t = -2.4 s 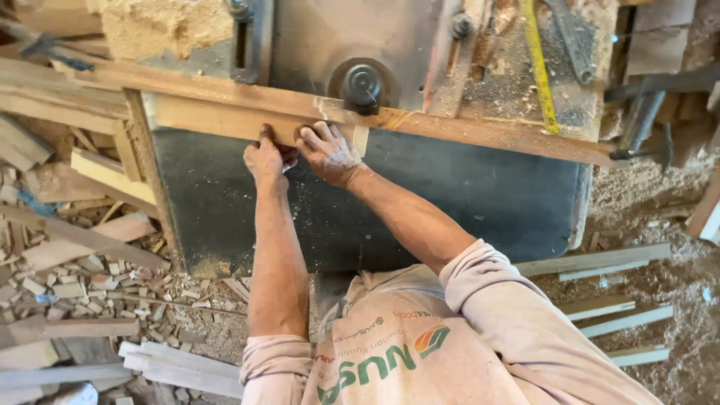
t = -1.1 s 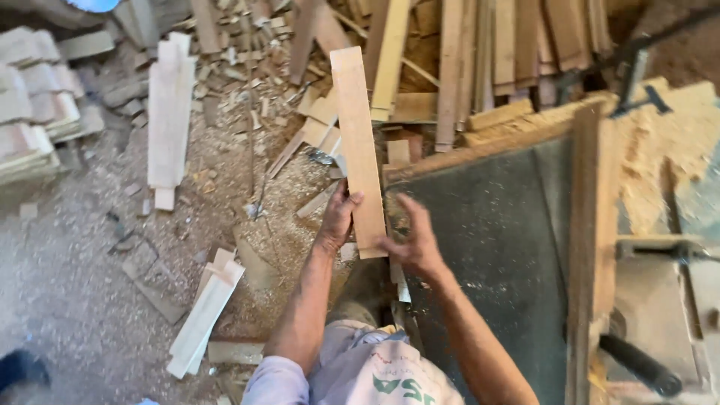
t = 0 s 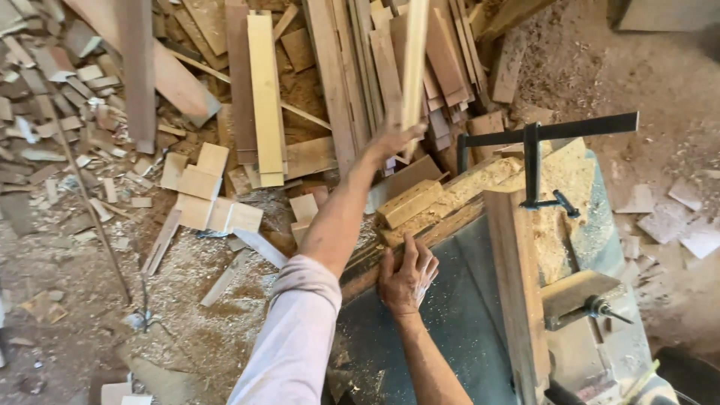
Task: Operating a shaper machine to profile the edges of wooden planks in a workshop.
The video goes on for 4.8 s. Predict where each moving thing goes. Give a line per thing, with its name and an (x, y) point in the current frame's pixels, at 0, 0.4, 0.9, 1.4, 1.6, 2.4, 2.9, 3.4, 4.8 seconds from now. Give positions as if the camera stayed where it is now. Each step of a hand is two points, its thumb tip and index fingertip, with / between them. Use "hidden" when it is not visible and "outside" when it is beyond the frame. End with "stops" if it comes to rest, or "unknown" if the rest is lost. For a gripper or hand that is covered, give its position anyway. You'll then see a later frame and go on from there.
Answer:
light wooden plank with tenon ends: (414, 62) (426, 78) (426, 78) (426, 78) (426, 78) (426, 78) (426, 78) (426, 78) hidden
reddish wooden plank with tenon ends: (261, 247) (261, 247) (261, 247) (261, 247) (261, 247) (252, 241) (262, 305) outside outside
left hand: (416, 127)/(402, 123) (337, 202)/(327, 199) (272, 324)/(274, 321) (282, 263)/(280, 262) (283, 273)/(278, 272) (271, 245)/(243, 250) (252, 300)/(264, 301) outside/(259, 401) outside
right hand: (386, 251)/(407, 233) (399, 254)/(413, 238) (373, 252)/(388, 240) (364, 253)/(377, 245) (362, 252)/(375, 248) (366, 243)/(373, 256) (397, 247)/(398, 242) outside/(303, 366) outside

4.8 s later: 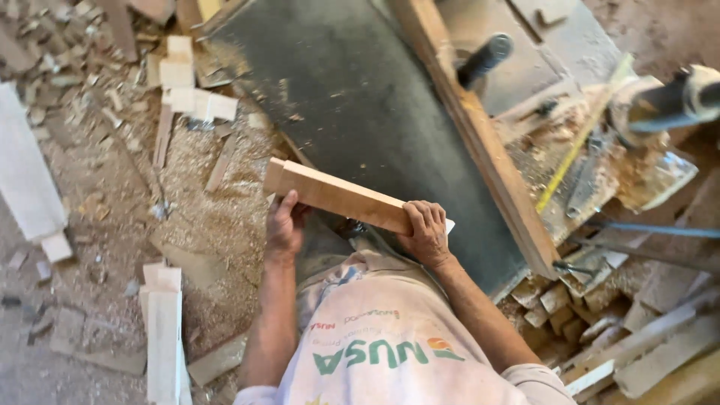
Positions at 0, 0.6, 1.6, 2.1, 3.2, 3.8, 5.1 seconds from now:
reddish wooden plank with tenon ends: (354, 200) (441, 232) (444, 232) (447, 239) (453, 237) (460, 231) (490, 227)
left hand: (294, 191)/(291, 183) (373, 212)/(360, 218) (383, 193)/(371, 182) (364, 217)/(365, 186) (389, 204)/(379, 183) (403, 197)/(394, 175) (482, 221)/(472, 240)
right hand: (396, 228)/(403, 204) (464, 273)/(493, 247) (498, 278)/(508, 277) (523, 306)/(527, 301) (508, 280)/(516, 282) (507, 281)/(526, 284) (503, 272)/(523, 265)

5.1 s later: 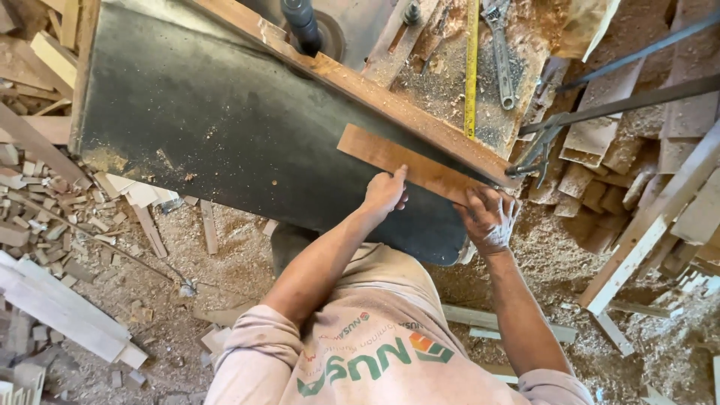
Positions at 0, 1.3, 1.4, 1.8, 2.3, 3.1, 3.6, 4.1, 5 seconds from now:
reddish wooden plank with tenon ends: (416, 169) (382, 128) (379, 124) (369, 119) (348, 105) (309, 80) (284, 67) (261, 58) (204, 22)
left hand: (403, 168)/(405, 191) (350, 123)/(357, 139) (346, 121)/(353, 136) (334, 106)/(341, 127) (313, 87)/(317, 112) (272, 61)/(281, 89) (255, 53)/(266, 80) (256, 55)/(264, 83) (196, 25)/(211, 48)
right hand: (455, 205)/(468, 189) (408, 159)/(408, 148) (406, 157)/(406, 145) (392, 147)/(392, 138) (371, 129)/(370, 120) (335, 99)/(330, 96) (313, 90)/(305, 85) (289, 82)/(277, 68) (228, 44)/(223, 43)

